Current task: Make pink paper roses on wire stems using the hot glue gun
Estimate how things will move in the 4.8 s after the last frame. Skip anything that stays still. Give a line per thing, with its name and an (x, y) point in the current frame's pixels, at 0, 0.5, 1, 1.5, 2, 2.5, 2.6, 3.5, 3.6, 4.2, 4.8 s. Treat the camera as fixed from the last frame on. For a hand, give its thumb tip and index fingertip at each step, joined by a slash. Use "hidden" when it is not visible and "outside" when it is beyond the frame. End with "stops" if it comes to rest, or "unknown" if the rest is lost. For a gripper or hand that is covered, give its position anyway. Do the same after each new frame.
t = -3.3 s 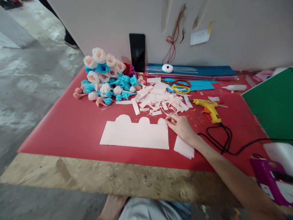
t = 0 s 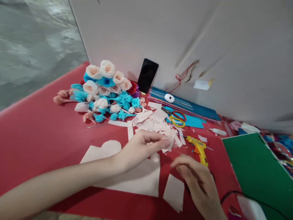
small pink paper petal: (168, 144) (172, 156) (167, 152) stops
thin wire stem: hidden (177, 158) (171, 155) (171, 156) (171, 155) (171, 159) (171, 162) (167, 171) (167, 171) (168, 175) (167, 175)
left hand: (170, 141)/(173, 150) (173, 154)/(183, 156) (171, 155)/(175, 156) (171, 155)/(173, 159) (172, 156)/(172, 162) (172, 158)/(172, 161) (172, 158)/(171, 161) (171, 154)/(168, 156) (171, 154)/(169, 156) (172, 157)/(171, 159) (172, 157)/(173, 157)
right hand: (180, 167)/(174, 166) (177, 176)/(165, 160) (171, 168)/(163, 159) (174, 163)/(173, 159) (172, 162)/(171, 159) (173, 163)/(169, 161) (173, 163)/(170, 161) (173, 164)/(171, 160) (171, 164)/(170, 159) (174, 165)/(172, 163) (173, 165)/(171, 162)

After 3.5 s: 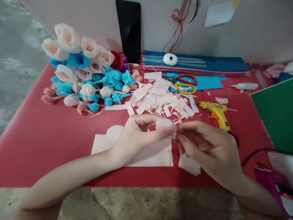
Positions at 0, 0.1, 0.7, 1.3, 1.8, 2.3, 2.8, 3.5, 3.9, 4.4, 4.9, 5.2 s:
small pink paper petal: (165, 125) (165, 125) (167, 127) (167, 127) (168, 130) (165, 124) (162, 119) (105, 80) (120, 87) (162, 122) (167, 126) (168, 126)
thin wire stem: (172, 149) (171, 149) (173, 153) (173, 153) (174, 154) (171, 146) (170, 144) (146, 124) (153, 131) (173, 128) (176, 127) (178, 127)
scalloped pink paper sheet: (132, 149) (132, 149) (132, 149) (132, 149) (132, 149) (132, 149) (133, 144) (131, 145) (134, 143) (136, 146) stops
left hand: (173, 128)/(171, 131) (174, 129)/(172, 131) (176, 131)/(175, 134) (176, 132)/(177, 132) (178, 135)/(179, 136) (174, 126)/(173, 128) (169, 120)/(165, 124) (120, 72)/(109, 74) (137, 84)/(128, 94) (170, 124)/(170, 127) (169, 128)/(171, 126) (170, 128)/(171, 128)
right hand: (179, 139)/(176, 135) (177, 139)/(174, 135) (180, 140)/(177, 139) (180, 140)/(176, 137) (182, 143)/(179, 142) (187, 109)/(190, 118) (159, 150)/(156, 144) (154, 132)/(157, 129) (161, 127)/(157, 126) (173, 142)/(166, 137) (175, 136)/(171, 132) (179, 135)/(178, 127)

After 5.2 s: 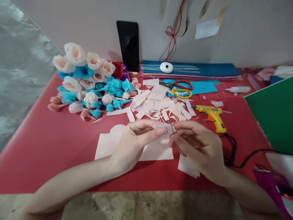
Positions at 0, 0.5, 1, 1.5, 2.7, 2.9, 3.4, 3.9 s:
small pink paper petal: (163, 128) (166, 129) (165, 134) (164, 134) (166, 138) (165, 139) (165, 140) (160, 135)
thin wire stem: (172, 129) (176, 130) (182, 148) (180, 147) (180, 150) (179, 150) (177, 151) (165, 133)
left hand: (165, 130)/(165, 130) (156, 131)/(165, 118) (169, 138)/(175, 137) (168, 136)/(171, 138) (166, 130)/(166, 134) (166, 130)/(167, 133) (165, 132)/(164, 135) (162, 127)/(159, 131)
right hand: (173, 137)/(172, 130) (177, 136)/(178, 133) (176, 140)/(173, 141) (175, 142)/(171, 138) (173, 141)/(170, 138) (172, 141)/(169, 139) (169, 143)/(164, 138) (169, 148)/(163, 144)

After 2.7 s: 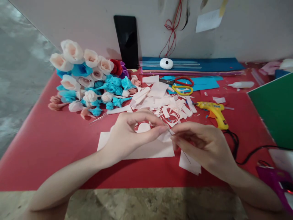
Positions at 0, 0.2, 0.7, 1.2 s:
small pink paper petal: (166, 136) (165, 136) (165, 137) (160, 132)
thin wire stem: (180, 147) (180, 147) (177, 148) (165, 130)
left hand: (166, 127)/(165, 131) (166, 127)/(166, 131) (165, 129)/(164, 132) (162, 124)/(159, 128)
right hand: (173, 138)/(170, 136) (172, 138)/(169, 136) (169, 140)/(164, 135) (169, 145)/(163, 142)

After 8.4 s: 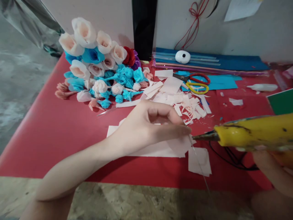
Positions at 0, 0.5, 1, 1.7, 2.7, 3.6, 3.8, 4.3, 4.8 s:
yellow hot glue gun: hidden hidden (283, 110) (243, 118) (257, 123) stops
small pink paper petal: (180, 144) (179, 144) (178, 140) (177, 135) (184, 152) (178, 147) (181, 140) (202, 123) (207, 126)
thin wire stem: (200, 165) (198, 161) (188, 145) (186, 146) (195, 162) (185, 150) (185, 149) (195, 156) (184, 161)
left hand: (190, 130)/(184, 138) (188, 128)/(183, 134) (183, 128)/(181, 136) (182, 125)/(177, 132) (192, 142)/(186, 146) (186, 134)/(182, 140) (183, 130)/(183, 136) (187, 126)/(204, 131) (189, 140)/(212, 140)

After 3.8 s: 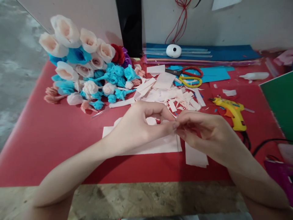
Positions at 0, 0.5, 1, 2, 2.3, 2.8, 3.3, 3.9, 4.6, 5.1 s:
small pink paper petal: (173, 134) (190, 115) (195, 117) (203, 122) (203, 118) (195, 108) (202, 116) (207, 121) (196, 125) (191, 122)
thin wire stem: (177, 142) (185, 148) (174, 153) hidden hidden hidden hidden hidden (167, 136) hidden
left hand: (174, 123)/(174, 130) (176, 119)/(193, 122) (179, 132)/(200, 130) (175, 124)/(192, 119) (177, 125)/(199, 115) (181, 128)/(201, 123) (189, 132)/(210, 127) (187, 133)/(205, 135) (184, 134)/(195, 132) (185, 130)/(192, 133)
right hand: (177, 131)/(174, 133) (195, 120)/(198, 123) (198, 123)/(205, 125) (198, 120)/(198, 125) (196, 120)/(197, 122) (203, 116)/(203, 111) (206, 121)/(212, 114) (208, 123)/(214, 121) (195, 128)/(205, 133) (193, 130)/(198, 125)

